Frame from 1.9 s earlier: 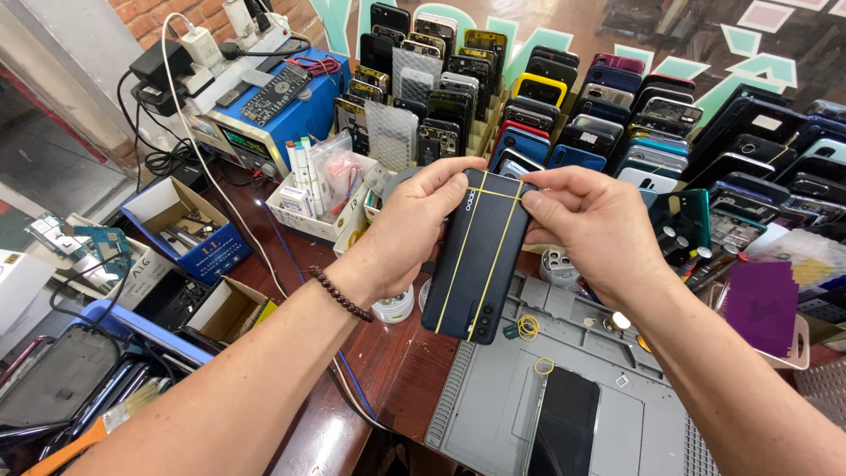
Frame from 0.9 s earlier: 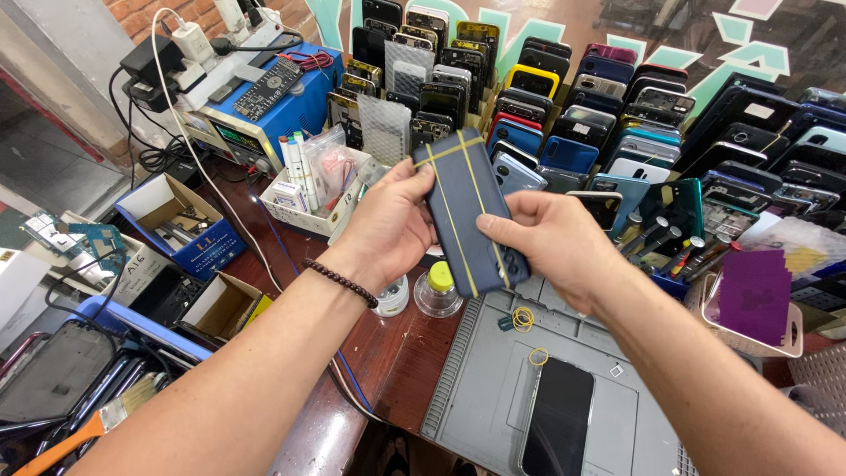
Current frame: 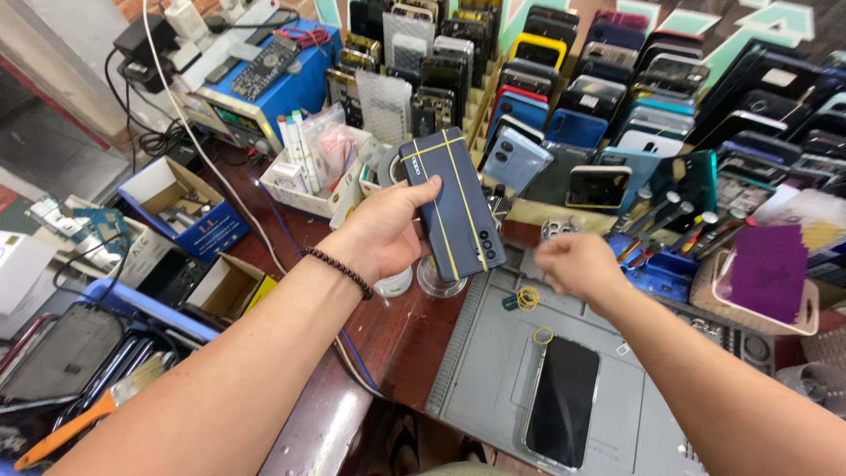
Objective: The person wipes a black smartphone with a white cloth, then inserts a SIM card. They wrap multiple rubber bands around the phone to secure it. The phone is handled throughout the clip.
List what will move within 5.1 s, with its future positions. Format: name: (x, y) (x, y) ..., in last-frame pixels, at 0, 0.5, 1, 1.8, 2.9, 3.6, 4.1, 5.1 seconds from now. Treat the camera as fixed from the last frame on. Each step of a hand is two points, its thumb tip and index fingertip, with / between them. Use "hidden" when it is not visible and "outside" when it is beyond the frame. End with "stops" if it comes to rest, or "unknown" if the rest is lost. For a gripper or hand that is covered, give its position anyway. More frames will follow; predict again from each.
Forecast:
dark blue OPPO smartphone: (452, 204) (445, 212) (478, 200) (482, 208) (455, 126) (497, 232) (507, 166) (529, 132)
yellow rubber band: (527, 297) (525, 298) (537, 218) (595, 113) (510, 126) (548, 165) (531, 132) (542, 114)
left hand: (436, 180)/(452, 180) (440, 194)/(455, 185) (484, 182)/(498, 185) (491, 201)/(509, 182) (445, 116)/(473, 125) (515, 193)/(530, 206) (503, 154)/(515, 159) (492, 125)/(522, 119)
right hand: (534, 258)/(534, 260) (527, 303)/(529, 296) (538, 223)/(536, 223) (675, 41)/(590, 68) (587, 195)/(557, 231) (544, 156)/(529, 63) (540, 162)/(550, 148) (562, 143)/(566, 124)

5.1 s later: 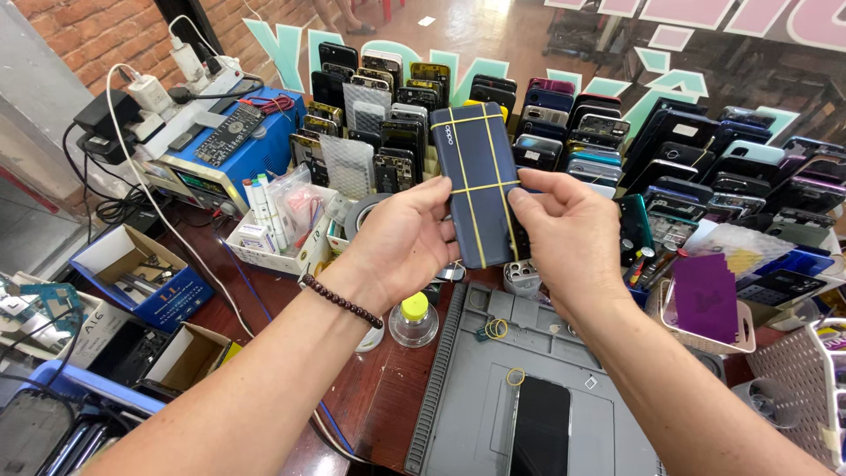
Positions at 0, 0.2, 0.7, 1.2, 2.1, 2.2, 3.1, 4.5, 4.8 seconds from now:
dark blue OPPO smartphone: (482, 185) (485, 189) (481, 219) (471, 214) (461, 242) (444, 247) (427, 264) (431, 276) (422, 281)
yellow rubber band: (484, 186) (488, 189) (487, 215) (481, 209) (466, 256) (456, 252) (431, 259) (422, 277) (427, 271)
yellow rubber band: (496, 328) (496, 328) (496, 328) (496, 328) (496, 328) (496, 328) (494, 288) (484, 230) (473, 219)
left hand: (449, 180)/(476, 174) (455, 191)/(482, 177) (455, 226)/(476, 210) (452, 222)/(466, 209) (481, 244)/(480, 196) (471, 234)/(472, 219) (438, 204)/(444, 213) (450, 204)/(467, 214) (443, 214)/(459, 226)
right hand: (513, 193)/(515, 176) (519, 193)/(519, 184) (518, 210)/(516, 192) (507, 215)/(504, 207) (491, 196)/(495, 191) (519, 201)/(511, 203) (502, 288)/(504, 288) (513, 175)/(486, 188) (481, 188)/(464, 173)

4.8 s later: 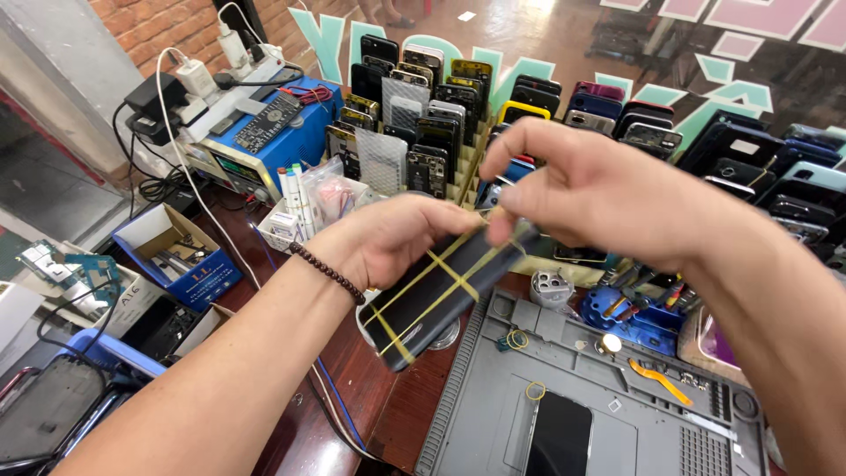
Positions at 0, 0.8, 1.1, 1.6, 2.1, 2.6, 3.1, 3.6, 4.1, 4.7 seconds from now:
dark blue OPPO smartphone: (447, 284) (485, 259) (485, 256) (468, 224) (490, 210) (505, 216) (502, 208) (507, 204) (515, 201) (515, 205)
yellow rubber band: (452, 275) (485, 255) (487, 251) (468, 215) (486, 200) (499, 203) (497, 198) (503, 194) (510, 193) (515, 197)
yellow rubber band: (508, 227) (491, 202) (486, 197) (453, 170) (464, 147) (481, 152) (480, 143) (486, 138) (496, 140) (512, 147)
left hand: (474, 218)/(489, 232) (458, 186)/(484, 167) (455, 185)/(479, 166) (435, 168)/(446, 161) (479, 174)/(463, 141) (505, 167)/(466, 146) (492, 139)/(491, 147) (500, 165)/(478, 126) (514, 153)/(486, 135) (476, 182)/(504, 143)
right hand: (518, 196)/(500, 179) (530, 194)/(522, 175) (528, 186)/(519, 167) (459, 236)/(486, 168) (493, 242)/(463, 193) (525, 236)/(476, 208) (501, 238)/(483, 184) (508, 234)/(483, 184) (528, 225)/(493, 193) (536, 208)/(511, 178)

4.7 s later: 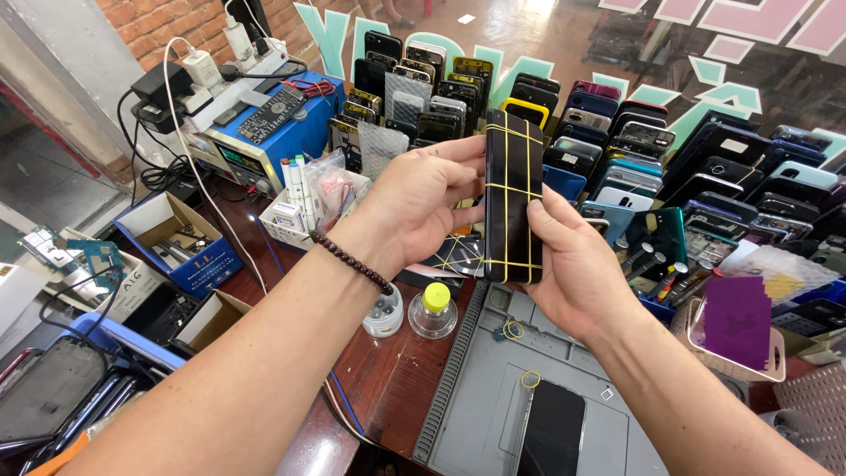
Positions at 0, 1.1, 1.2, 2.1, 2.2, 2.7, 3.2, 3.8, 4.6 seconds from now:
dark blue OPPO smartphone: (513, 197) (518, 188) (517, 188) (503, 182) (500, 182) (501, 186) (500, 190) (496, 195) (482, 192)
yellow rubber band: (513, 189) (518, 182) (517, 181) (503, 175) (500, 175) (501, 178) (501, 182) (497, 187) (482, 183)
yellow rubber band: (513, 132) (522, 122) (522, 122) (501, 114) (498, 113) (503, 118) (504, 124) (497, 131) (473, 126)
left hand: (475, 174)/(503, 137) (491, 159)/(503, 128) (488, 158)/(504, 129) (462, 153)/(480, 129) (453, 155)/(469, 132) (464, 165)/(488, 140) (455, 164)/(489, 161) (459, 166)/(498, 169) (434, 162)/(508, 177)
right hand: (533, 200)/(509, 171) (535, 195)/(516, 163) (536, 194)/(516, 164) (521, 187)/(532, 134) (519, 187)/(532, 135) (519, 195)/(535, 147) (522, 194)/(533, 151) (513, 200)/(527, 158) (515, 195)/(518, 171)

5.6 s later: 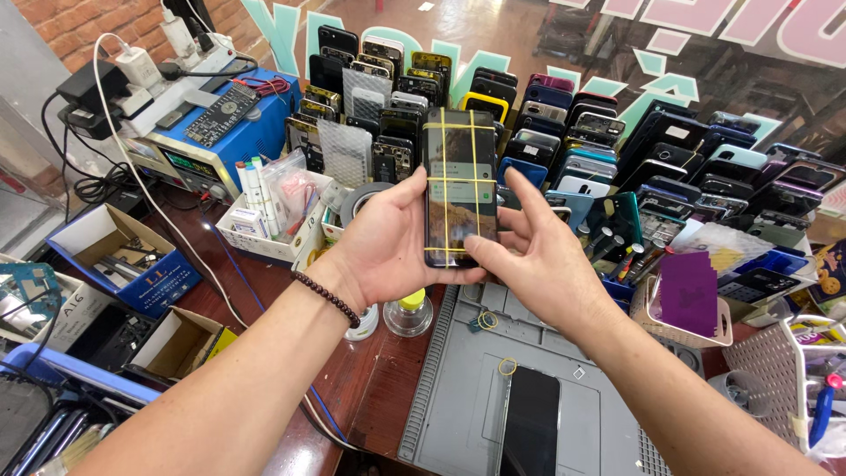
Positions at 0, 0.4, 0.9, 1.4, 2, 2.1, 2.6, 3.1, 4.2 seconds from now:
dark blue OPPO smartphone: (460, 188) (457, 201) (448, 219) (445, 218) (468, 173) (469, 174) (450, 190) (447, 203) (491, 173)
yellow rubber band: (460, 180) (461, 198) (454, 208) (450, 207) (459, 184) (459, 186) (456, 179) (452, 189) (485, 175)
yellow rubber band: (459, 127) (480, 140) (477, 149) (474, 157) (493, 129) (500, 131) hidden hidden (525, 138)
left hand: (427, 164)/(486, 180) (430, 170)/(481, 205) (439, 184)/(467, 217) (436, 186)/(456, 219) (472, 191)/(470, 176) (478, 213)/(475, 179) (466, 206)/(472, 206) (464, 199)/(470, 212) (500, 184)/(506, 181)
right hand: (473, 245)/(506, 172) (506, 135)/(495, 124) (452, 165)/(453, 165) (472, 146)/(451, 145) (495, 140)/(471, 112) (493, 151)/(478, 106) (488, 175)/(480, 152) (484, 176)/(478, 153) (521, 165)/(512, 115)

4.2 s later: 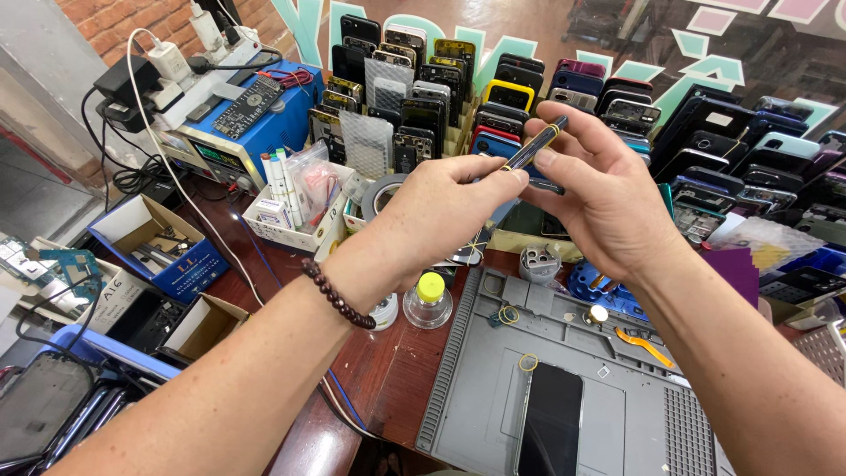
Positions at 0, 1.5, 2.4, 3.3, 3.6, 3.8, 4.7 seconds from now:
dark blue OPPO smartphone: (516, 165) (477, 193) (481, 197) (474, 199) (473, 206) (474, 208) (487, 212)
yellow rubber band: (509, 167) (479, 186) (485, 189) (478, 191) (476, 200) (477, 202) (490, 201)
yellow rubber band: (553, 128) (495, 124) (504, 129) (496, 130) (489, 137) (494, 143) (509, 139)
left hand: (525, 176)/(532, 173) (451, 144)/(519, 179) (453, 163)/(524, 189) (443, 164)/(516, 186) (443, 163)/(513, 187) (447, 163)/(514, 195) (485, 178)/(517, 200)
right hand: (547, 156)/(540, 104) (540, 146)/(526, 113) (536, 158)/(529, 127) (531, 156)/(523, 123) (525, 160)/(518, 125) (526, 164)/(518, 132) (524, 152)/(501, 132)

